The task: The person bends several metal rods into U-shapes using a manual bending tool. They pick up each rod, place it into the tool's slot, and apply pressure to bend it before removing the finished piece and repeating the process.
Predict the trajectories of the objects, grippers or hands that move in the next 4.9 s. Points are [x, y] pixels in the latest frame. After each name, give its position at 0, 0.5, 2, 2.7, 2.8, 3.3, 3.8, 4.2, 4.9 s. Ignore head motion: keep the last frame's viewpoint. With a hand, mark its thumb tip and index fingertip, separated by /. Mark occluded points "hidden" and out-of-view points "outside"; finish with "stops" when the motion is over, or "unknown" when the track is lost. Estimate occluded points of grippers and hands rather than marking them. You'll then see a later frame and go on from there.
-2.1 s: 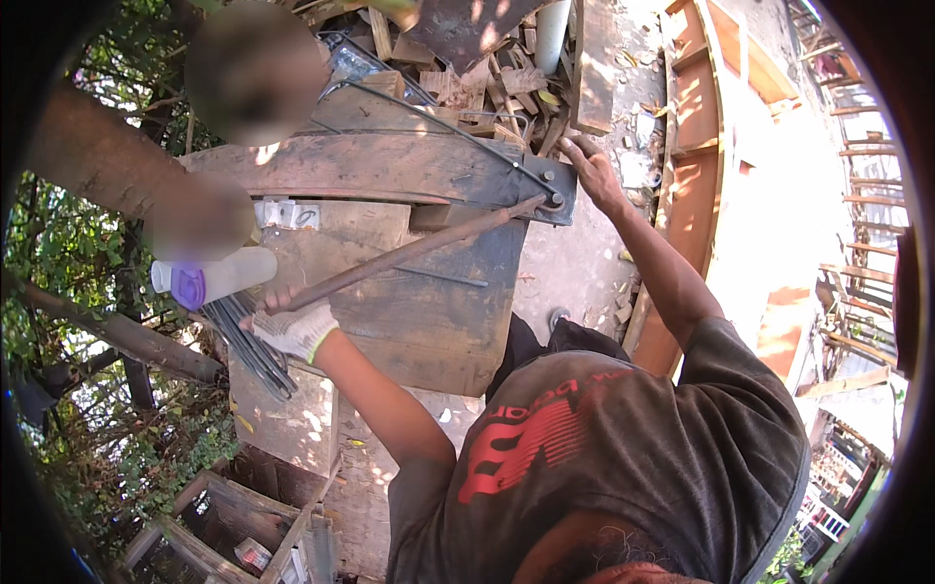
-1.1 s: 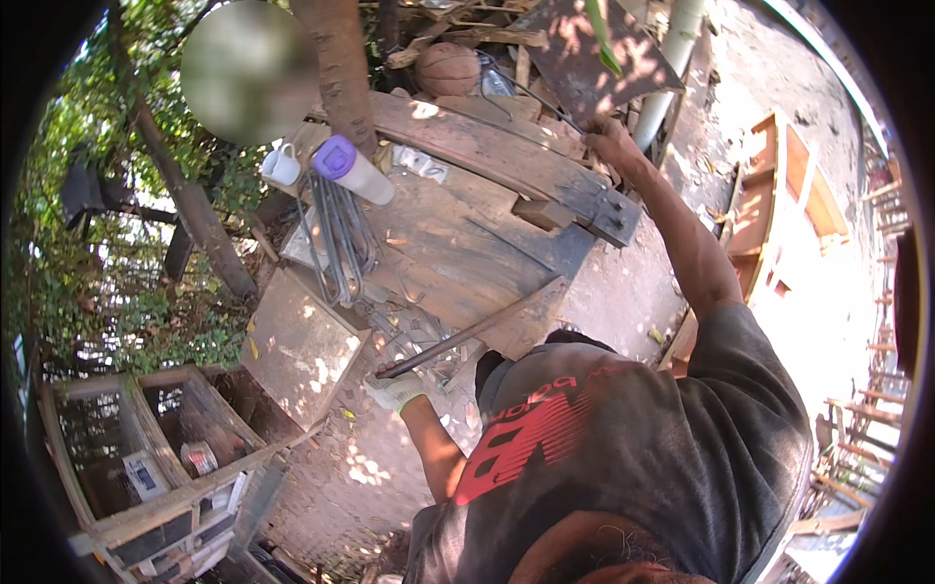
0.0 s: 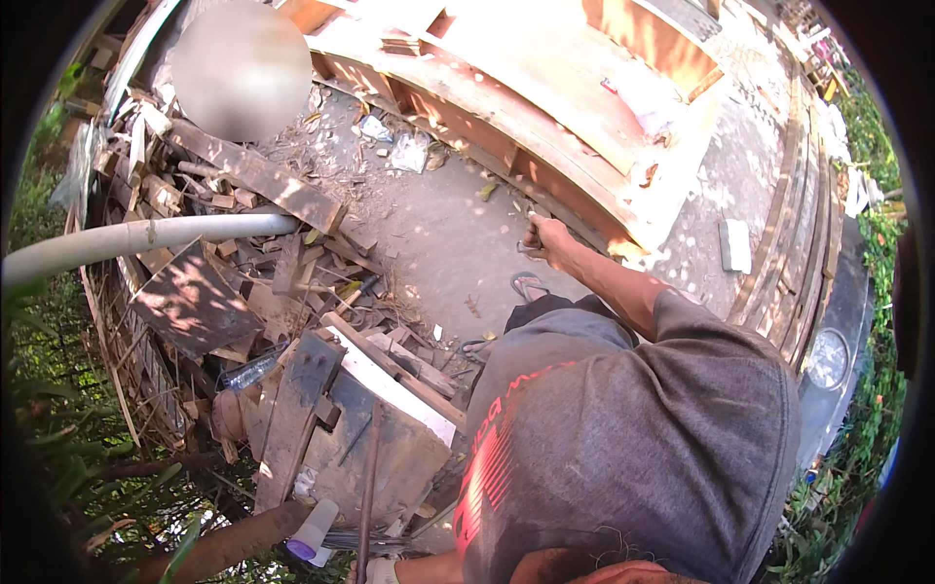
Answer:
long rusty metal bending lever: [368, 493] [365, 501] [378, 532] [343, 464] [325, 435] [308, 385] [336, 400] [312, 379] [274, 354]
thin bent steel rod: [529, 226] [603, 131] hidden hidden hidden hidden hidden hidden hidden
thin bent steel rod: hidden hidden hidden hidden hidden hidden [354, 557] [314, 529] [280, 404]
left hand: outside/[351, 579] outside [359, 524]/[369, 512] [341, 458]/[345, 447] [365, 458]/[367, 464] [383, 494]/[388, 501] [377, 530]/[384, 524] [373, 499]/[389, 488] [308, 384]/[321, 373]
right hand: [528, 210]/[526, 228] [653, 159]/[641, 167] [386, 273]/[391, 273] [365, 410]/[362, 403] [360, 395]/[360, 385] [374, 355]/[379, 341] [393, 369]/[400, 358] [384, 370]/[393, 357] [333, 358]/[333, 350]

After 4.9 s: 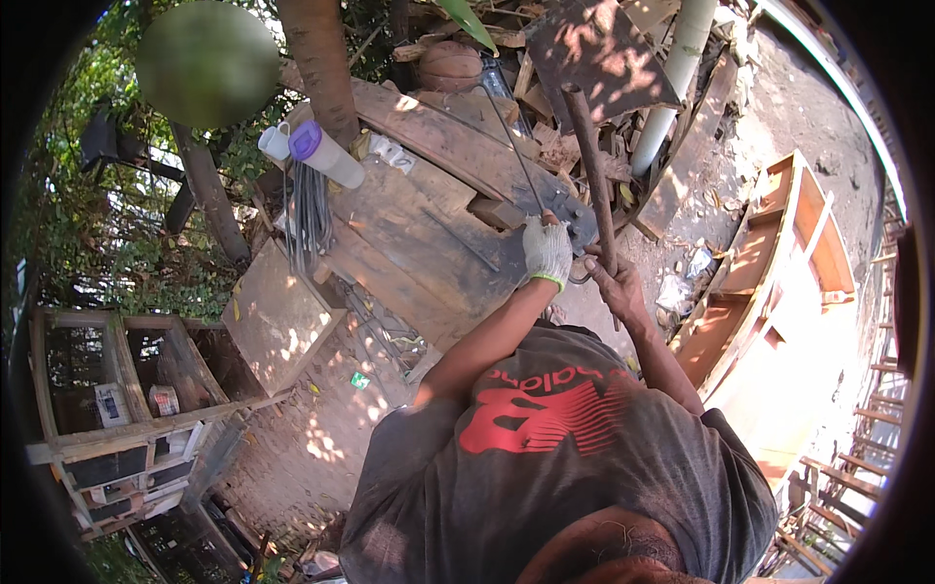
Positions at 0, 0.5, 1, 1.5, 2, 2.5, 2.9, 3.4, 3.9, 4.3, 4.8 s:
long rusty metal bending lever: [598, 190] [615, 171] [588, 186] [587, 181] [683, 323] [644, 405] [645, 351] [633, 301] [629, 298] [598, 310] [592, 321]
left hand: [546, 210]/[553, 226] [550, 184]/[552, 191] [525, 178]/[519, 190] [533, 169]/[518, 171] [534, 176]/[516, 174] [544, 172]/[526, 168] [548, 173]/[528, 167] [544, 167]/[526, 164] [544, 167]/[525, 161] stops
right hand: [588, 263]/[588, 256] [600, 219]/[602, 221] [582, 226]/[587, 228] [602, 232]/[606, 234] [662, 321]/[656, 297] [653, 381]/[635, 371] [632, 399]/[640, 368] [645, 362]/[654, 352] [644, 364]/[653, 349] [594, 385]/[604, 373] [580, 401]/[577, 389]

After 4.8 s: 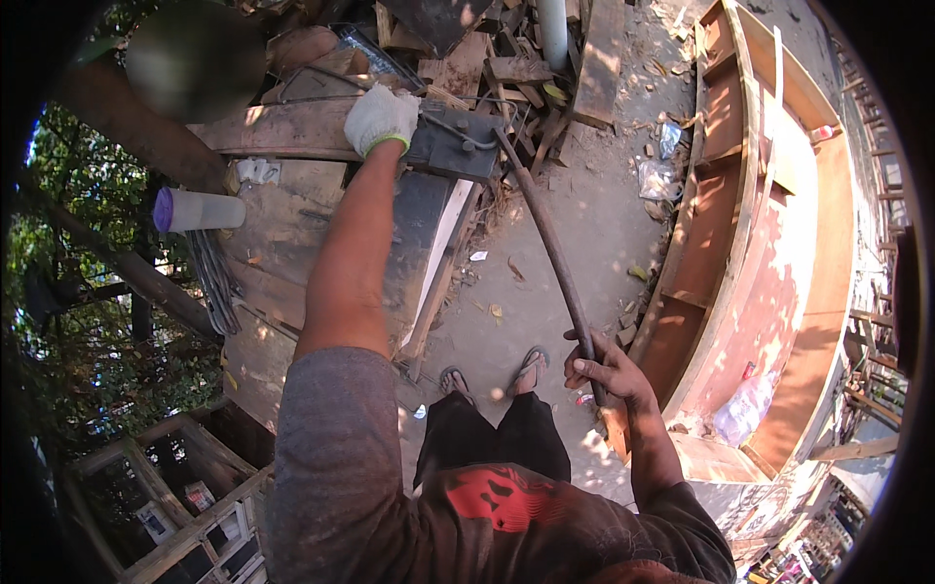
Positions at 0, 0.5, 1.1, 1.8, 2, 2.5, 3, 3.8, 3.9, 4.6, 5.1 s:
long rusty metal bending lever: [555, 251] [535, 252] [473, 270] [492, 269] [578, 244] [631, 209] [587, 79] [501, 61] [508, 64] [537, 92] [517, 83]
thin bent steel rod: [394, 101] [400, 100] [409, 99] [402, 100] [401, 102] [405, 103] [411, 109] [402, 113] [403, 110] [413, 111] [410, 115]
right hand: [576, 360]/[569, 343] [534, 376]/[541, 384] [407, 368]/[407, 372] [451, 372]/[452, 384] [538, 362]/[544, 378] [661, 262]/[673, 271] [613, 49]/[613, 41] [496, 24]/[489, 20] [505, 26]/[500, 20] [550, 23]/[545, 14] [520, 6]/[517, 0]

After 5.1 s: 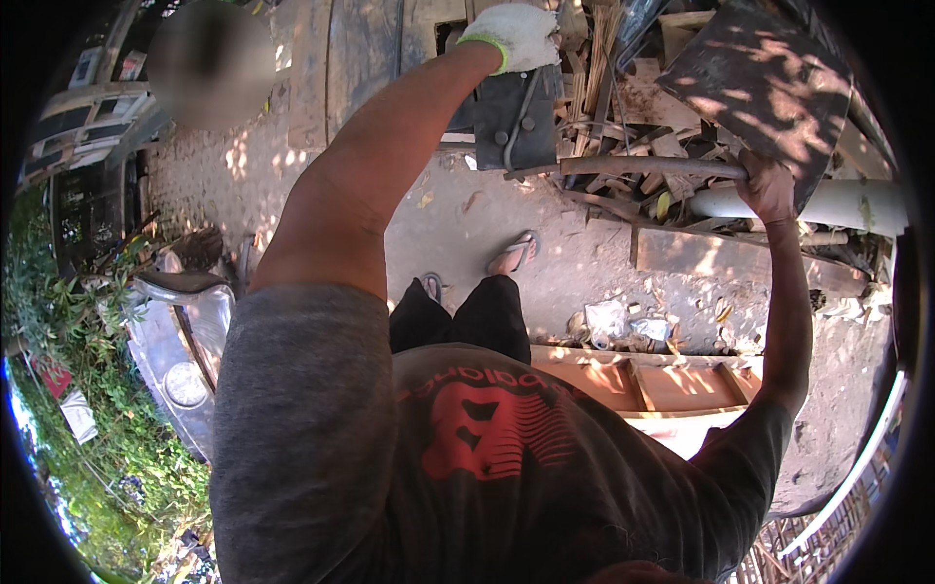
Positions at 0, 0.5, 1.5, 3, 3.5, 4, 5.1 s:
long rusty metal bending lever: [640, 165] [630, 190] [587, 256] [518, 293] [486, 291] [360, 214] [372, 242]
thin bent steel rod: [541, 61] [542, 58] [547, 40] [572, 35] stops
left hand: [555, 45]/[542, 34] [556, 50]/[544, 36] [566, 46]/[552, 28] [336, 58]/[335, 59] [345, 60]/[344, 62] [349, 77]/[354, 81] [347, 69]/[348, 76]
right hand: [735, 166]/[741, 162] [717, 205]/[724, 207] [643, 336]/[642, 348] [475, 390]/[480, 371] [435, 370]/[432, 375] [311, 238]/[306, 243] [313, 283]/[309, 285]

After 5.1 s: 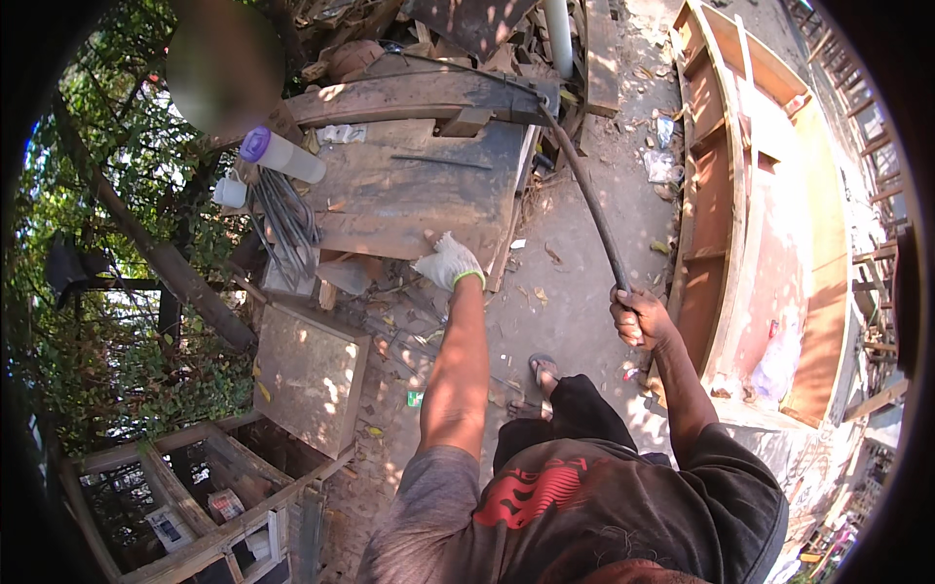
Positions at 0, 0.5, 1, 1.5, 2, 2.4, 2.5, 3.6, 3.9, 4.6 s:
long rusty metal bending lever: [596, 209] [575, 215] [521, 214] [476, 194] [450, 172] [471, 187] [472, 196] [426, 126] [444, 154] [481, 192]
left hand: [427, 229]/[425, 250] [395, 272]/[370, 250] [349, 250]/[362, 249] [342, 255]/[375, 261] [339, 246]/[356, 247] [345, 249]/[363, 246] [353, 255]/[369, 251] [313, 150]/[323, 148] [322, 197]/[334, 182] [406, 293]/[412, 264]
right hand: [619, 293]/[619, 302] [585, 309]/[588, 319] [458, 301]/[462, 315] [384, 233]/[377, 248] [366, 191]/[360, 203] [366, 232]/[364, 246] [372, 246]/[373, 258] [329, 140]/[329, 148] [342, 158]/[340, 167] [432, 238]/[433, 255]

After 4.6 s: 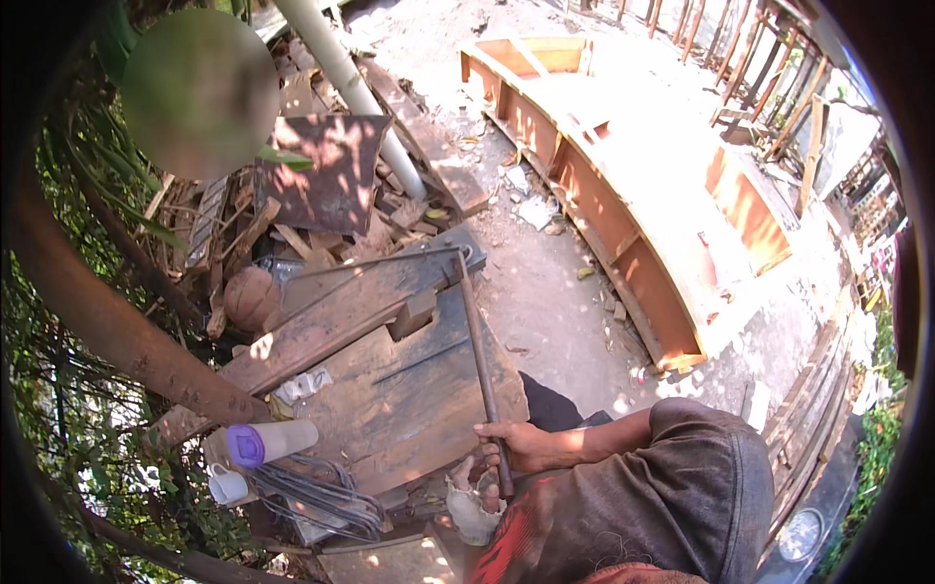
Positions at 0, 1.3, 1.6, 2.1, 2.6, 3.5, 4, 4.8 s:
long rusty metal bending lever: [482, 368] [533, 342] [532, 331] [542, 332] [542, 341] [445, 376] [441, 362] [437, 370]
left hand: [496, 484]/[475, 460] [404, 465]/[382, 462] [408, 467]/[397, 464] [414, 471]/[397, 466] [416, 469]/[396, 464] [364, 468]/[375, 457] [379, 474]/[389, 463] [374, 459]/[385, 461]
right hand: [475, 430]/[485, 441] [554, 386]/[555, 385] [566, 386]/[568, 383] [572, 372]/[580, 380] [570, 389]/[577, 395] [418, 436]/[432, 447] [405, 419]/[415, 432] [428, 357]/[428, 362]

